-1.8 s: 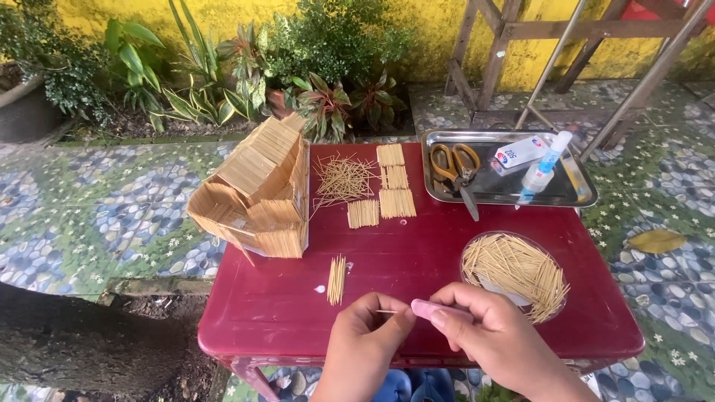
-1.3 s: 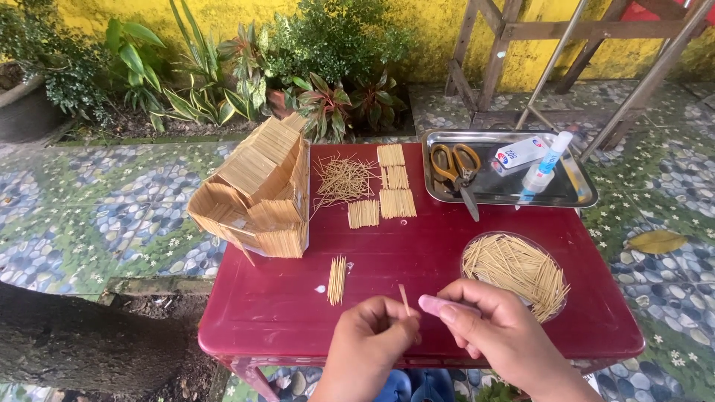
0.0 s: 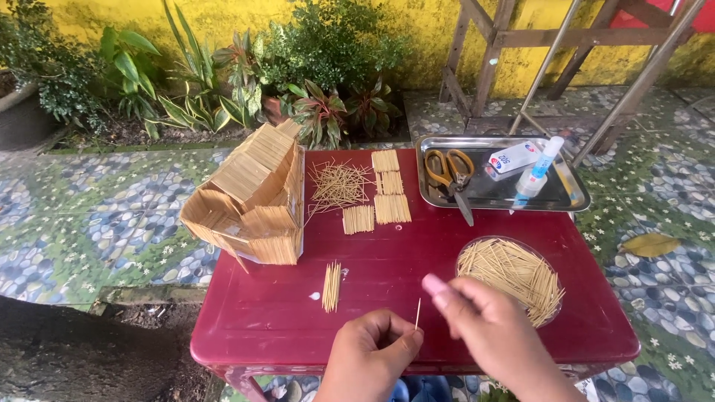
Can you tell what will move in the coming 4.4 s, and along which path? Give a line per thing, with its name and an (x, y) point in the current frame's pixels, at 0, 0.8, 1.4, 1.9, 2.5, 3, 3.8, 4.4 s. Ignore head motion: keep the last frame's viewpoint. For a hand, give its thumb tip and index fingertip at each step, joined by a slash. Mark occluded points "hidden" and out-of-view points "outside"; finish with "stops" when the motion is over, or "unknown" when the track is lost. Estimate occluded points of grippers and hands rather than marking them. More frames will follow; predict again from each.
small pink sanding file: (439, 290) (443, 322) (450, 316) (509, 274) (522, 283) (529, 276) (443, 310) (435, 308)
wooden toothpick: (418, 316) (416, 316) (367, 297) hidden hidden hidden hidden hidden
wooden toothpick: hidden hidden hidden hidden hidden hidden (401, 311) (416, 322)
left hand: (420, 331)/(416, 345) (420, 331)/(423, 337) (366, 312)/(372, 309) (323, 291)/(325, 291) (400, 328)/(405, 322) (402, 330)/(410, 324) (404, 315)/(407, 316) (420, 333)/(417, 339)
right hand: (432, 288)/(440, 323) (414, 365)/(408, 296) (419, 350)/(428, 269) (481, 284)/(481, 250) (517, 286)/(533, 303) (517, 275)/(537, 307) (436, 295)/(435, 323) (420, 308)/(427, 340)

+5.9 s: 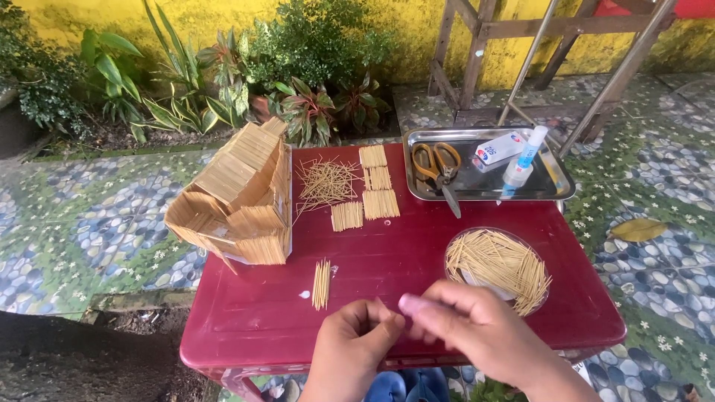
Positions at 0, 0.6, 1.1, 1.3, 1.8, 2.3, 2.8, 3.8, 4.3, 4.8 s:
small pink sanding file: (418, 306) (422, 315) (433, 290) (421, 321) (419, 299) (463, 271) (513, 262) (508, 275) stops
wooden toothpick: (383, 307) (407, 311) (404, 315) (406, 312) (401, 316) (305, 276) hidden hidden hidden hidden
left hand: (400, 319)/(395, 327) (415, 336)/(414, 334) (406, 329)/(409, 336) (408, 327)/(406, 343) (399, 327)/(405, 341) (300, 286)/(306, 289) (314, 291)/(318, 286) (381, 319)/(390, 311) stops
right hand: (413, 308)/(409, 331) (408, 317)/(409, 340) (424, 293)/(416, 296) (405, 325)/(409, 345) (405, 299)/(408, 319) (452, 278)/(457, 299) (507, 273)/(512, 290) (506, 282)/(525, 304) (501, 286)/(520, 304) (504, 285)/(520, 301)

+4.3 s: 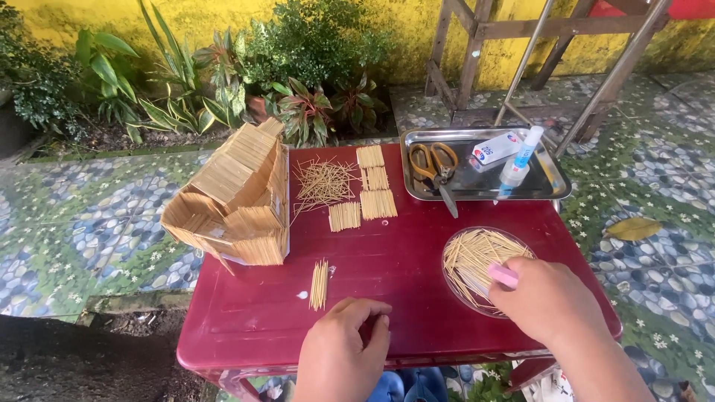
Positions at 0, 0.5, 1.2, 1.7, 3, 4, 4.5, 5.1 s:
small pink sanding file: (505, 276) (500, 276) (500, 277) (502, 279) (490, 284) (481, 285) (487, 284) (488, 284)
right hand: (497, 286)/(516, 303) (500, 284)/(516, 300) (491, 285)/(512, 306) (501, 287)/(509, 292) (490, 294)/(498, 298) (479, 297)/(499, 310) (487, 295)/(499, 305) (487, 297)/(502, 307)

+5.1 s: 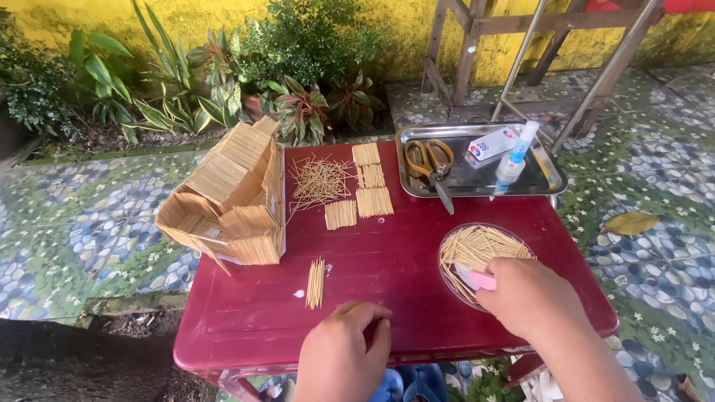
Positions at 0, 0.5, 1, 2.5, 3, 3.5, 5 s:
small pink sanding file: (483, 280) (486, 278) (488, 279) (431, 293) (408, 314) (407, 304) (406, 306)
left hand: (382, 324)/(390, 319) (382, 326)/(389, 320) (383, 326)/(388, 321) (408, 322)/(400, 303) (395, 314)/(398, 317) (391, 320)/(396, 327) (392, 311)/(397, 321)
right hand: (482, 293)/(497, 303) (485, 289)/(499, 299) (486, 288)/(500, 299) (412, 311)/(420, 320) (393, 314)/(400, 328) (393, 305)/(399, 323) (397, 305)/(401, 322)

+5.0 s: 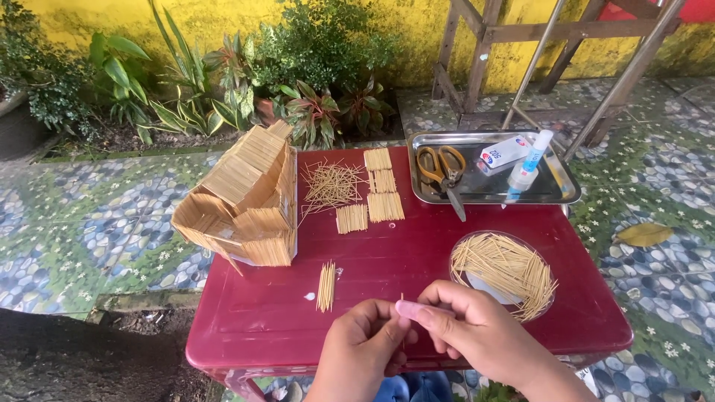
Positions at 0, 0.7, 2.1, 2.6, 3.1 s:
small pink sanding file: (419, 312) (430, 294) (499, 264) (517, 277) (517, 276)
left hand: (404, 316)/(409, 326) (415, 328)/(416, 334) (314, 290)/(316, 292) (324, 292)/(327, 292) (354, 300)/(358, 290)
right hand: (411, 311)/(414, 328) (421, 292)/(431, 322) (491, 275)/(485, 280) (509, 292)/(520, 288) (512, 282)/(521, 296)

